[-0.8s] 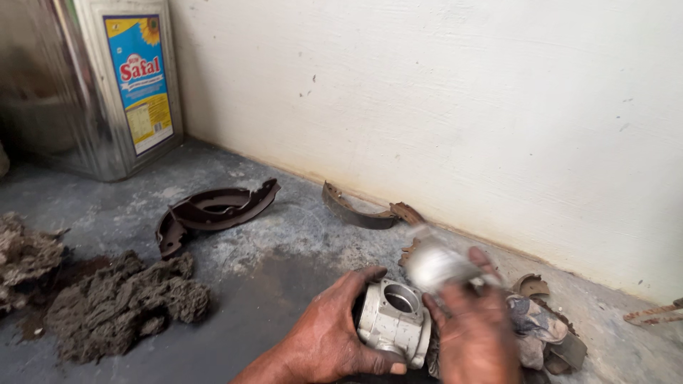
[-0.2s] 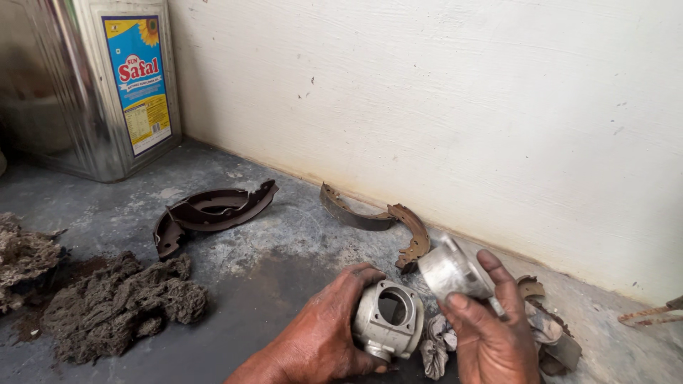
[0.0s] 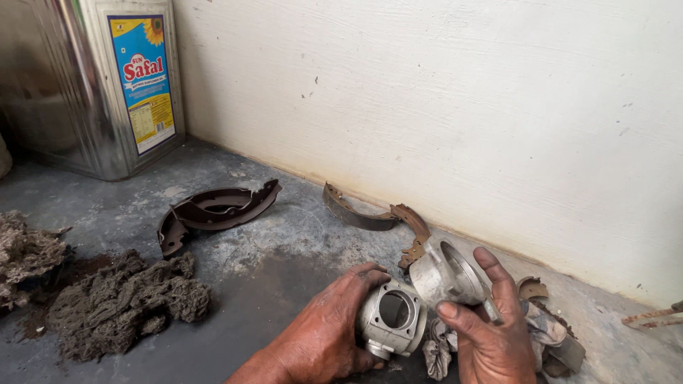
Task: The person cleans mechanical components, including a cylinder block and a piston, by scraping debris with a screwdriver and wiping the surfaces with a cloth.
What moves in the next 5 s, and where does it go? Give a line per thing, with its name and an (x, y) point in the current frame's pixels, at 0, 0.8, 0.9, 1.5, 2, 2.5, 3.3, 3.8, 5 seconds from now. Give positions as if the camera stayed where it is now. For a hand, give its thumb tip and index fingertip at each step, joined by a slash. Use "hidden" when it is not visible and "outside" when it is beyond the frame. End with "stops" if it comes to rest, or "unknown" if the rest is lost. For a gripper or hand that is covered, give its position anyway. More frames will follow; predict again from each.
silver flanged metal housing: (446, 275) (416, 283) (416, 283) (408, 280) (403, 278) (423, 255) (414, 266) (396, 273) (393, 268)
left hand: (378, 368)/(386, 277) (392, 370)/(375, 276) (392, 370)/(375, 278) (398, 369)/(378, 280) (398, 365)/(380, 283) (394, 352)/(377, 269) (394, 353)/(373, 265) (393, 353)/(372, 268) (395, 349)/(379, 269)
right hand: (444, 306)/(475, 259) (407, 305)/(452, 257) (407, 306)/(452, 258) (393, 303)/(445, 258) (394, 300)/(439, 255) (429, 273)/(455, 264) (400, 284)/(447, 234) (382, 296)/(434, 235) (386, 298)/(427, 238)

